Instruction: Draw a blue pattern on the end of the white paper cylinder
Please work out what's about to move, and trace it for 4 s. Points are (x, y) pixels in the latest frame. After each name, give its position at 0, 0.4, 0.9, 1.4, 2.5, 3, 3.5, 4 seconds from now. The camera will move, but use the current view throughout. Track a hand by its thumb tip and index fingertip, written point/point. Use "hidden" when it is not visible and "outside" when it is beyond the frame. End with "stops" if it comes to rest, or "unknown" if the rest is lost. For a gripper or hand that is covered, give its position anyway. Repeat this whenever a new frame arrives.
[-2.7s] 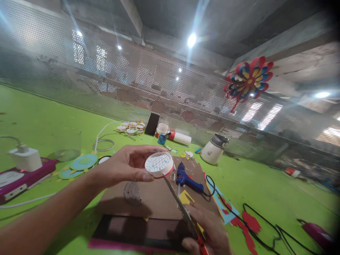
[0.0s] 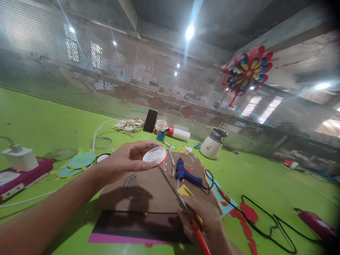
large red-handled scissors: (182, 203) (183, 200) (183, 204) (184, 205) (185, 208) stops
left hand: (152, 168)/(162, 149) (144, 161)/(157, 146) (144, 164)/(160, 147) (147, 167)/(163, 149) (148, 172)/(165, 155) stops
right hand: (179, 209)/(173, 206) (181, 207)/(172, 199) (182, 214)/(171, 208) (180, 217)/(172, 216) (177, 216)/(175, 222) (173, 217)/(173, 223) (181, 215)/(171, 217) (182, 217)/(177, 225)

